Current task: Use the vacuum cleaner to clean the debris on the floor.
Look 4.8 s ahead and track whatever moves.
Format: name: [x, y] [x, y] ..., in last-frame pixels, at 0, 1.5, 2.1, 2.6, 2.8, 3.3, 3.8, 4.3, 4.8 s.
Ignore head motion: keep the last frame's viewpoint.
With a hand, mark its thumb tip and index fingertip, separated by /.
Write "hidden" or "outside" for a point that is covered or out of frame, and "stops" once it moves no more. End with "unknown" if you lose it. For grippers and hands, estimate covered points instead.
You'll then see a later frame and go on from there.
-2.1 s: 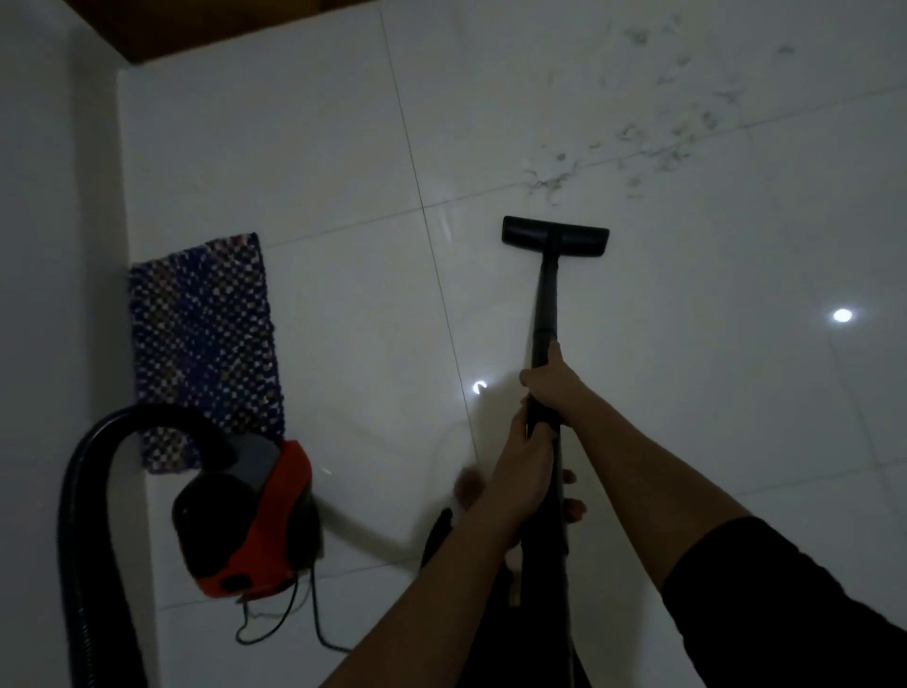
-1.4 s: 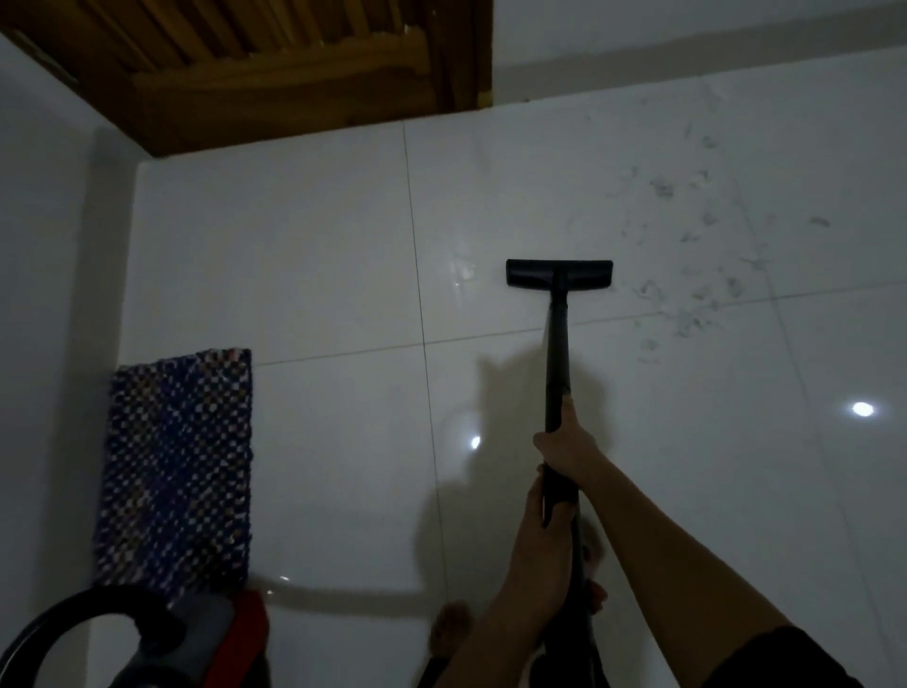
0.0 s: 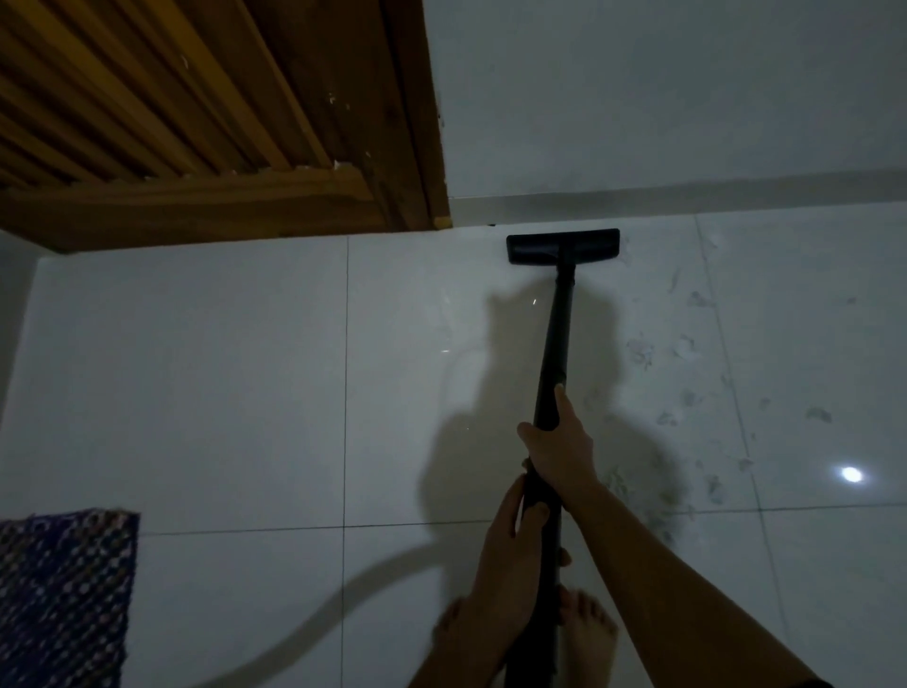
black vacuum wand with hose and floor nozzle: [546, 440] [709, 569] outside outside outside outside outside outside outside
left hand: [549, 499]/[541, 465] outside/[731, 649] outside outside outside outside outside outside outside
right hand: [522, 427]/[559, 381] [666, 560]/[699, 497] outside outside outside outside outside outside outside

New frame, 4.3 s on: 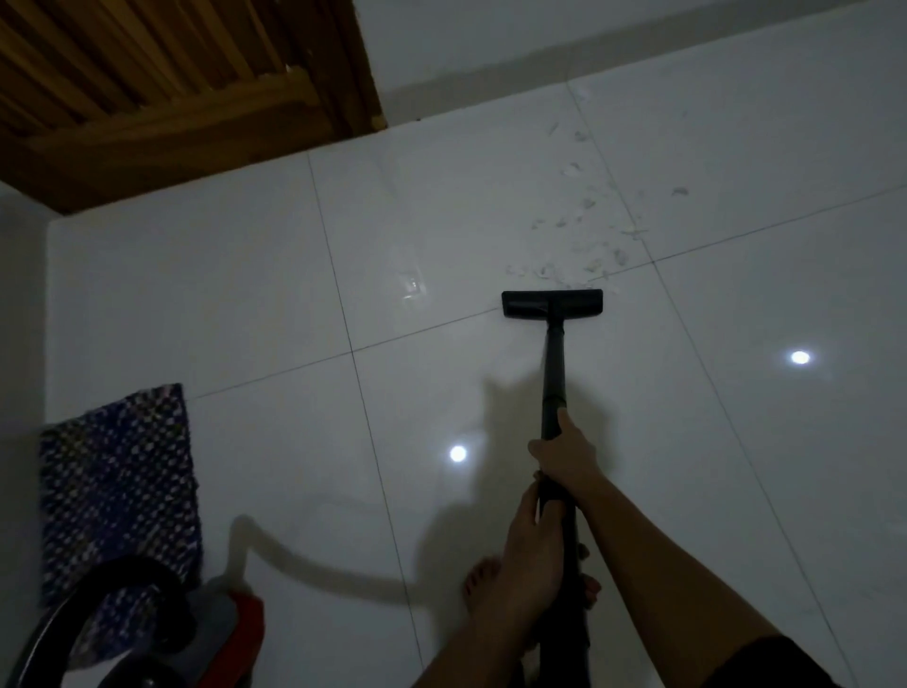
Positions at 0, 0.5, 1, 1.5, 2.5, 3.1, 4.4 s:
black vacuum wand with hose and floor nozzle: [553, 440] [543, 346] [543, 231] [542, 138] [576, 80] [597, 77] [577, 152]
left hand: [560, 494]/[568, 472] [554, 379]/[565, 370] [550, 240]/[559, 241] [541, 139]/[552, 142] [579, 76]/[584, 84] [604, 72]/[607, 78] [581, 146]/[585, 150]
right hand: [533, 445]/[561, 402] [525, 360]/[551, 324] [526, 254]/[546, 227] [527, 165]/[551, 141] [560, 101]/[581, 82] [582, 98]/[599, 82] [556, 176]/[580, 156]

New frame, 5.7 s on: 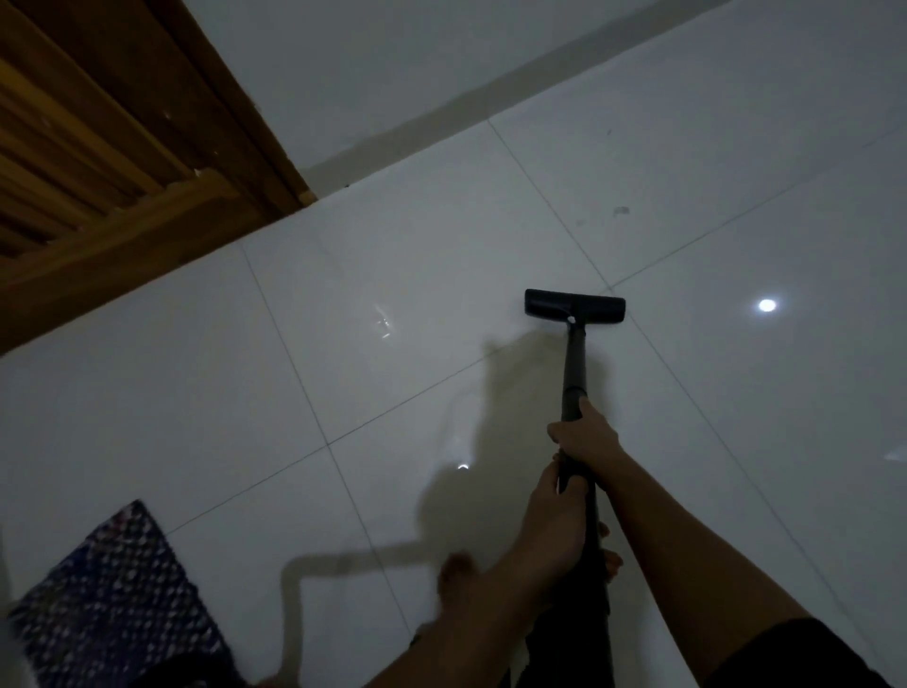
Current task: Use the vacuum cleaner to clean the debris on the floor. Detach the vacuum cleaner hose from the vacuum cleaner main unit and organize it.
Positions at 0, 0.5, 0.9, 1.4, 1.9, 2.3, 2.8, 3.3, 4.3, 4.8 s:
black vacuum wand with hose and floor nozzle: [572, 423] [525, 483] [482, 467] [559, 391] [607, 296] [622, 256] [582, 206] [569, 165] [483, 183] [436, 318]
left hand: [581, 468]/[588, 452] [534, 544]/[549, 528] [488, 526]/[501, 504] [569, 429]/[568, 414] [619, 323]/[612, 310] [636, 277]/[627, 272] [582, 221]/[583, 219] [566, 179]/[565, 182] [494, 192]/[488, 205] [448, 331]/[429, 310]
right hand: [552, 426]/[581, 391] [503, 485]/[531, 439] [467, 471]/[495, 426] [540, 395]/[571, 363] [586, 308]/[613, 282] [599, 269]/[625, 246] [564, 220]/[592, 199] [554, 181]/[578, 157] [474, 205]/[488, 181] [430, 291]/[463, 275]

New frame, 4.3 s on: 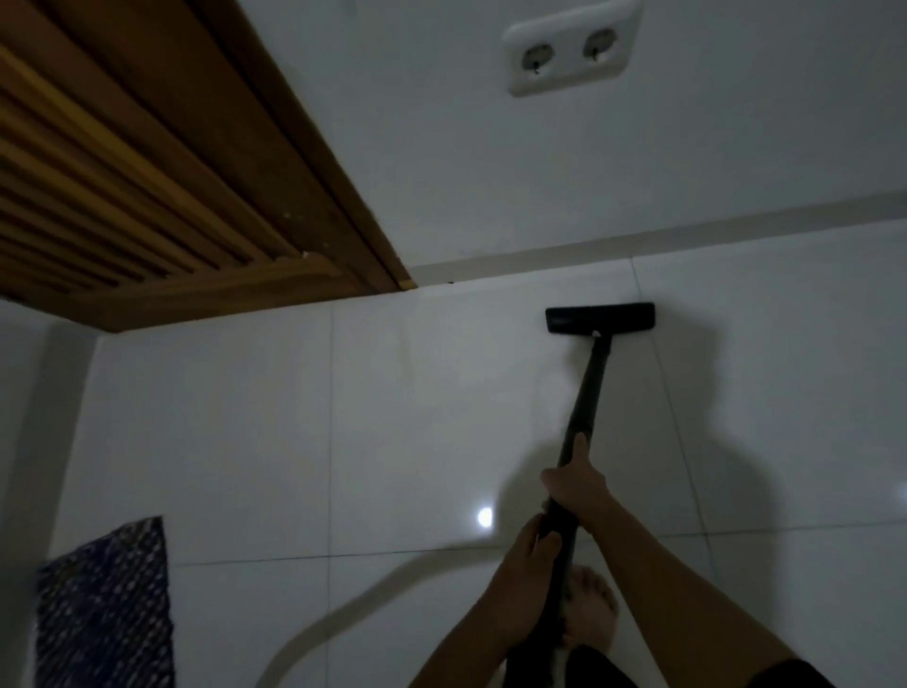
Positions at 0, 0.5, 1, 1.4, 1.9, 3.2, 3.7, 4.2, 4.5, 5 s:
black vacuum wand with hose and floor nozzle: [570, 461] [431, 665] [397, 616] [313, 642] outside outside outside outside outside outside
left hand: [568, 527]/[560, 510] outside outside/[363, 626] outside/[262, 663] outside outside outside outside outside outside
right hand: [550, 473]/[584, 430] [449, 582]/[505, 550] [442, 572]/[454, 543] [335, 624]/[319, 595] outside outside outside outside outside outside

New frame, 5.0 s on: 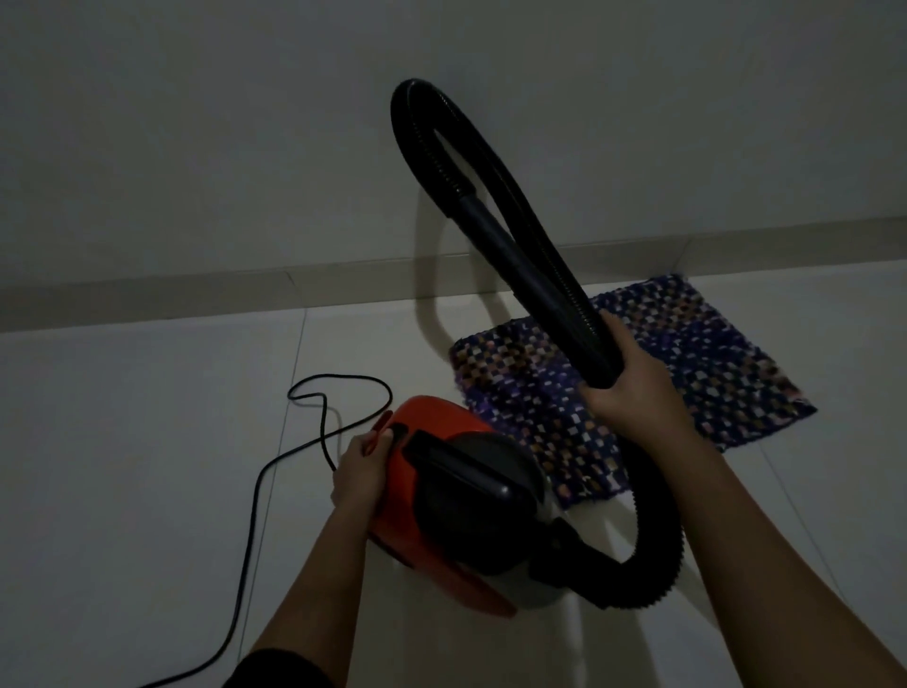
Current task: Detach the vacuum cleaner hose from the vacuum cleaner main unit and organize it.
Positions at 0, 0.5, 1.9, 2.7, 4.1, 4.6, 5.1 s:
black vacuum wand with hose and floor nozzle: [560, 319] [577, 309] outside outside outside outside outside
red and black vacuum cleaner main unit: [465, 504] [470, 514] [784, 247] [625, 252] [599, 267] [610, 284] [611, 285]
left hand: [392, 425]/[380, 435] [386, 442]/[383, 448] [730, 222]/[668, 219] [624, 242]/[601, 238] [598, 235]/[573, 227] [608, 252]/[601, 226] [595, 259]/[603, 235]
right hand: [577, 381]/[589, 307] [595, 375]/[613, 298] outside outside [781, 23]/outside outside [897, 17]/[878, 17]

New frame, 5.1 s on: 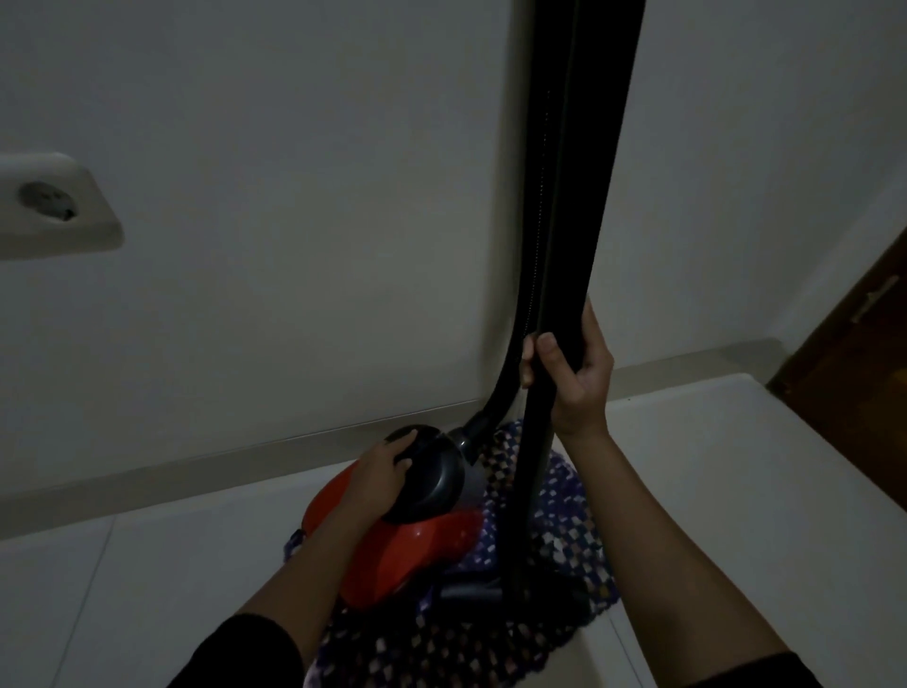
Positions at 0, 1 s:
right hand: [534, 328]/[552, 292] [532, 351]/[552, 316]

